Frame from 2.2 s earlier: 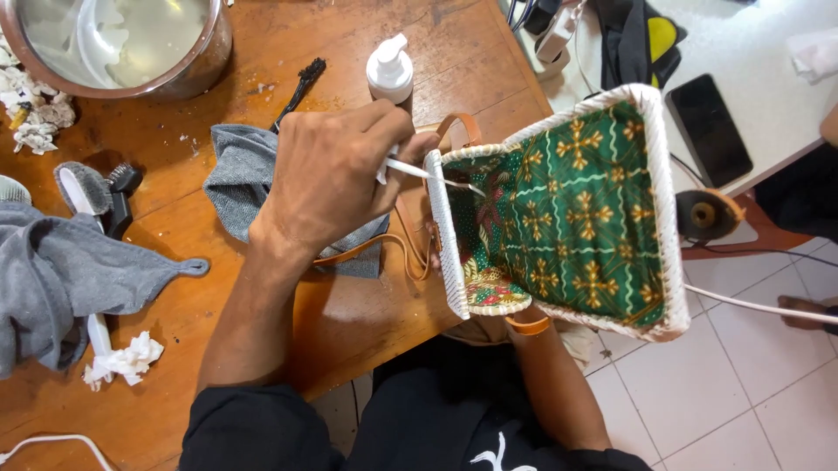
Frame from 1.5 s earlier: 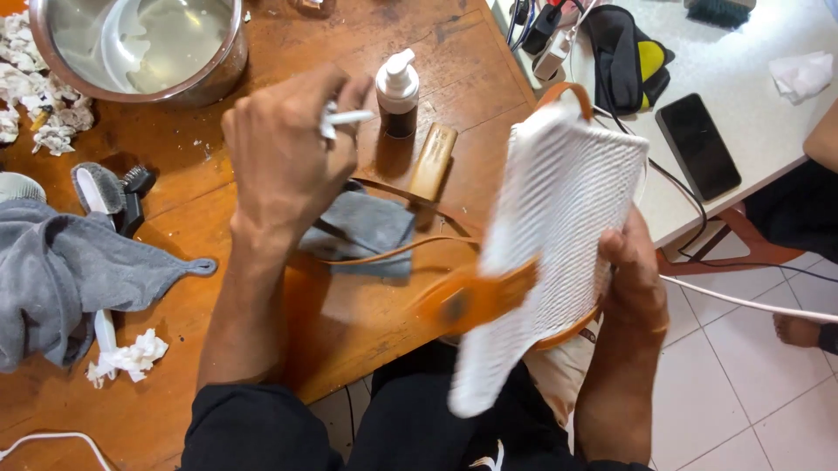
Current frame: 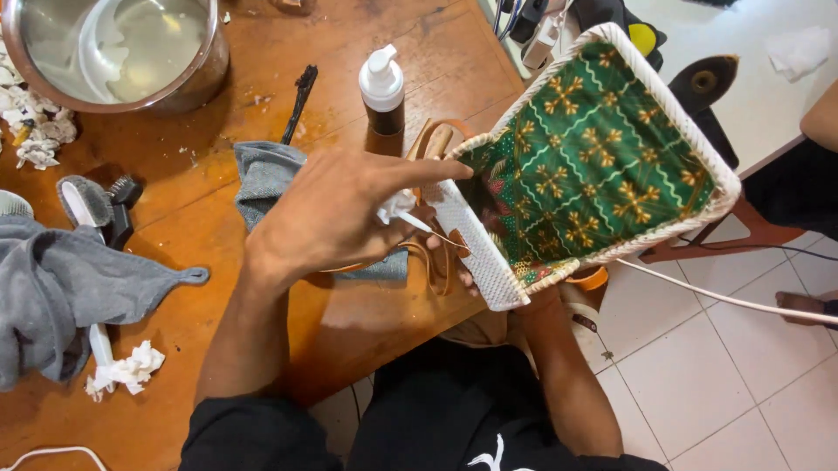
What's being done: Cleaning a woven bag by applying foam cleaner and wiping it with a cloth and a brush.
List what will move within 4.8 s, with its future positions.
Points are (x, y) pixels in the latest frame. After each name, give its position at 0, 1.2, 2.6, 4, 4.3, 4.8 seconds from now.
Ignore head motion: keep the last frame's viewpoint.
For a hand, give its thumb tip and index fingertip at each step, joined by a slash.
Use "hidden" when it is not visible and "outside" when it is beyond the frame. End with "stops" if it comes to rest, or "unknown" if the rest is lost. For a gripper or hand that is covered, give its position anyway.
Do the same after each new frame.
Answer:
white woven bag with green patterned lining: (557, 183) (544, 193) (546, 196) (549, 191) (559, 191) (557, 195)
black foam cleaner bottle with white pump: (382, 99) (382, 99) (382, 99) (387, 126) (408, 144) (425, 188)
thin white-handled brush tool: (422, 225) (433, 204) (314, 80) hidden hidden hidden
crumpled white tissue: (398, 205) (410, 183) (333, 118) (335, 110) (357, 118) (400, 172)
left hand: (405, 216)/(460, 170) (432, 199)/(458, 185) (369, 83)/(372, 77) (379, 94)/(393, 99) (410, 123)/(429, 95) (463, 219)/(482, 135)
right hand: (585, 231)/(525, 192) (463, 278)/(485, 251) (460, 290)/(490, 249) (472, 292)/(508, 240) (483, 289)/(520, 233) (489, 287)/(529, 230)

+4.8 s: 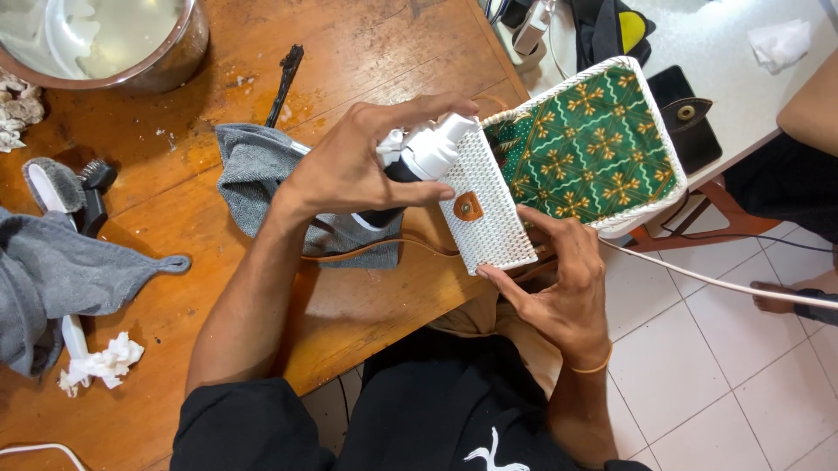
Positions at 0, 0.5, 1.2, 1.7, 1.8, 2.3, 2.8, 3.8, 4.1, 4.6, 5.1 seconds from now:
black foam cleaner bottle with white pump: (416, 164) (428, 171) (434, 150) (435, 146) (425, 137) (328, 65) (354, 86) stops
thin white-handled brush tool: hidden hidden hidden hidden hidden hidden (298, 91) (432, 177) (438, 170) (426, 144) (435, 176)
crumpled white tissue: (390, 147) (407, 164) hidden hidden hidden hidden (289, 83) (421, 153) (431, 152) (433, 140) (434, 154)
left hand: (454, 196)/(475, 108) (456, 198)/(489, 133) (461, 167)/(469, 111) (461, 156)/(466, 110) (455, 138)/(452, 85) (357, 56)/(301, 16) (306, 56)/(308, 36) (446, 166)/(446, 144) (459, 169)/(448, 142) (454, 165)/(444, 137) (443, 175)/(437, 169)
right hand: (480, 269)/(521, 210) (480, 265)/(525, 200) (473, 270)/(519, 205) (472, 270)/(518, 206) (472, 270)/(518, 206) (486, 275)/(528, 212) (510, 287)/(530, 220) (490, 291)/(516, 227) (487, 291)/(512, 229) stops

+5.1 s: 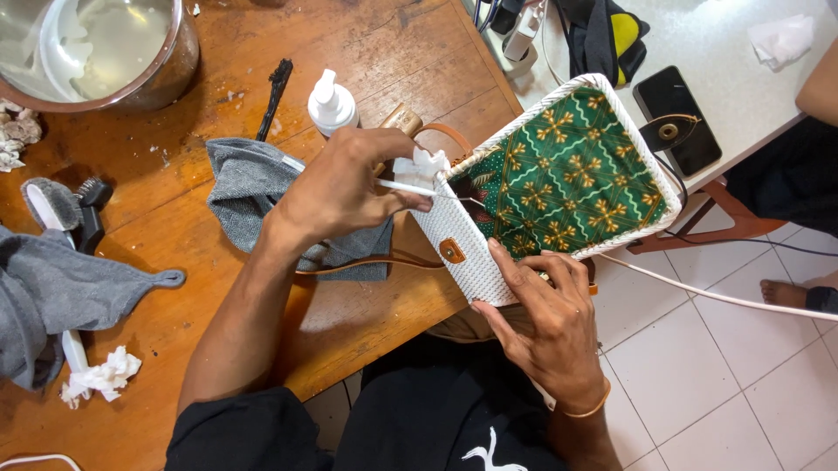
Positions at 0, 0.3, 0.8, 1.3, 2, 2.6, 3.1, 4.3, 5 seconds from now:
thin white-handled brush tool: (422, 191) (412, 173) (397, 159) (418, 174) (396, 161) (412, 169) (415, 169) (398, 146) (410, 137)
crumpled white tissue: (420, 170) (412, 181) (410, 164) (419, 163) (405, 166) (410, 178) (415, 173) (414, 158) (414, 147)
left hand: (429, 190)/(423, 184) (426, 202)/(424, 172) (427, 190)/(415, 177) (435, 197)/(428, 178) (414, 179)/(404, 181) (424, 183)/(414, 184) (421, 182)/(411, 189) (424, 167)/(405, 183) (421, 155)/(422, 161)

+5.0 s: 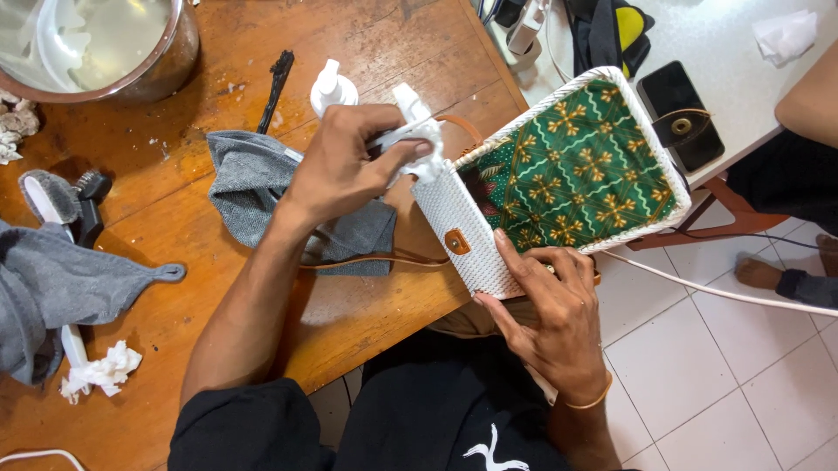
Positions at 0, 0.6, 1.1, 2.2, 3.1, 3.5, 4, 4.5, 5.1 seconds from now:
white woven bag with green patterned lining: (541, 183) (554, 193) (554, 196) (561, 199) (550, 199) (545, 202) (572, 205) (513, 197) (488, 196)
thin white-handled brush tool: (412, 128) (456, 189) (455, 173) (472, 195) (475, 258) (470, 286) (445, 206) (440, 162) (408, 140)
crumpled white tissue: (416, 139) (447, 214) (456, 175) (463, 219) (475, 276) (477, 288) (451, 221) (443, 195) (428, 167)
left hand: (424, 146)/(424, 153) (462, 203)/(448, 207) (461, 183)/(444, 187) (485, 213)/(469, 211) (485, 276)/(485, 271) (479, 290)/(481, 280) (468, 221)/(467, 206) (455, 172)/(461, 172) (423, 156)/(439, 155)
right hand: (476, 295)/(502, 235) (478, 295)/(515, 234) (474, 297)/(509, 234) (475, 300)/(512, 240) (507, 284)/(498, 234) (504, 284)/(493, 234) (499, 273)/(486, 251) (468, 304)/(445, 280) (433, 294)/(523, 240)

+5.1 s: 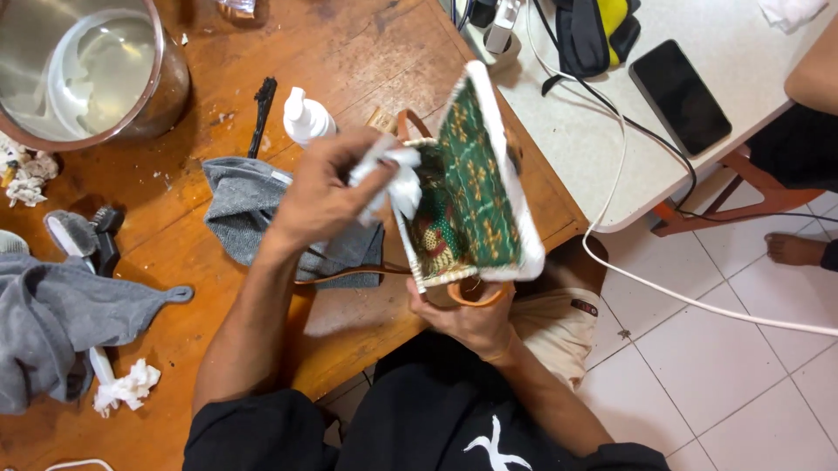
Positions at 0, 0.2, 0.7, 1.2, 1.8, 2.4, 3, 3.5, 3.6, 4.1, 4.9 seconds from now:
white woven bag with green patterned lining: (465, 203) (460, 207) (449, 218) (442, 220) (445, 211) (451, 214) (463, 209) (469, 223) (463, 222) (453, 222) (453, 220)
thin white-handled brush tool: (373, 157) (339, 158) (402, 226) (404, 232) (425, 264) (354, 153) (368, 214) stops
crumpled white tissue: (395, 181) (369, 187) (409, 216) (415, 220) (427, 265) (387, 182) (369, 252) (380, 262) stops
left hand: (390, 171)/(406, 169) (365, 178)/(379, 163) (384, 216)/(404, 196) (386, 232)/(399, 222) (416, 268)/(435, 261) (376, 179)/(397, 166) (392, 248)/(376, 246) (396, 234)/(399, 241) (392, 231)/(394, 229) (393, 241)/(394, 247) (391, 240)/(393, 243)
right hand: (420, 302)/(499, 244) (422, 296)/(494, 252) (426, 279)/(488, 237) (424, 279)/(486, 236) (431, 283)/(488, 239) (423, 290)/(495, 224) (447, 294)/(518, 219) (453, 298)/(524, 235) (446, 291)/(524, 236) (444, 292)/(522, 233) (446, 301)/(519, 239)

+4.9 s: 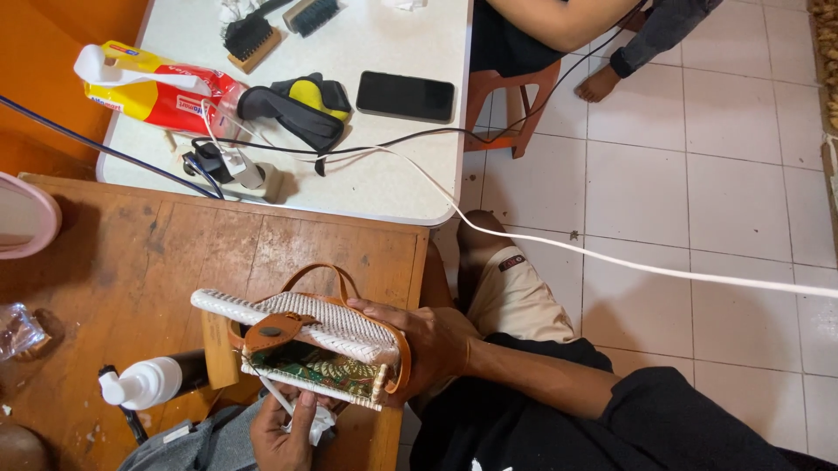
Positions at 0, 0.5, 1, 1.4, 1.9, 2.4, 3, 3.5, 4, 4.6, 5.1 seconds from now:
white woven bag with green patterned lining: (314, 347) (317, 350) (313, 348) (314, 351) (314, 350) (344, 321) (333, 330) (315, 354) (315, 351) (314, 355) (313, 362)
thin white-handled brush tool: (276, 394) (281, 395) (281, 396) (281, 397) (272, 406) (279, 383) (266, 423) (256, 426) (229, 426) (245, 428) hidden
crumpled white tissue: (318, 421) (321, 424) (322, 423) (322, 426) (316, 428) (306, 405) (271, 429) (279, 433) (264, 440) (246, 436) hidden
left hand: (310, 391)/(317, 388) (312, 389)/(319, 390) (310, 391)/(321, 390) (311, 393)/(319, 391) (312, 397)/(313, 414) (325, 380)/(317, 382) (297, 395)/(286, 377) (285, 398)/(297, 395) (260, 404)/(266, 388) (279, 393)/(285, 385) (271, 398)/(291, 420)
right hand: (375, 403)/(370, 311) (376, 404)/(370, 311) (376, 405)/(371, 314) (378, 404)/(374, 314) (378, 406)/(374, 315) (353, 426)/(334, 348) (373, 417)/(351, 332) (371, 415)/(355, 323) (379, 409)/(359, 325) (375, 416)/(356, 328) (366, 392)/(360, 328)

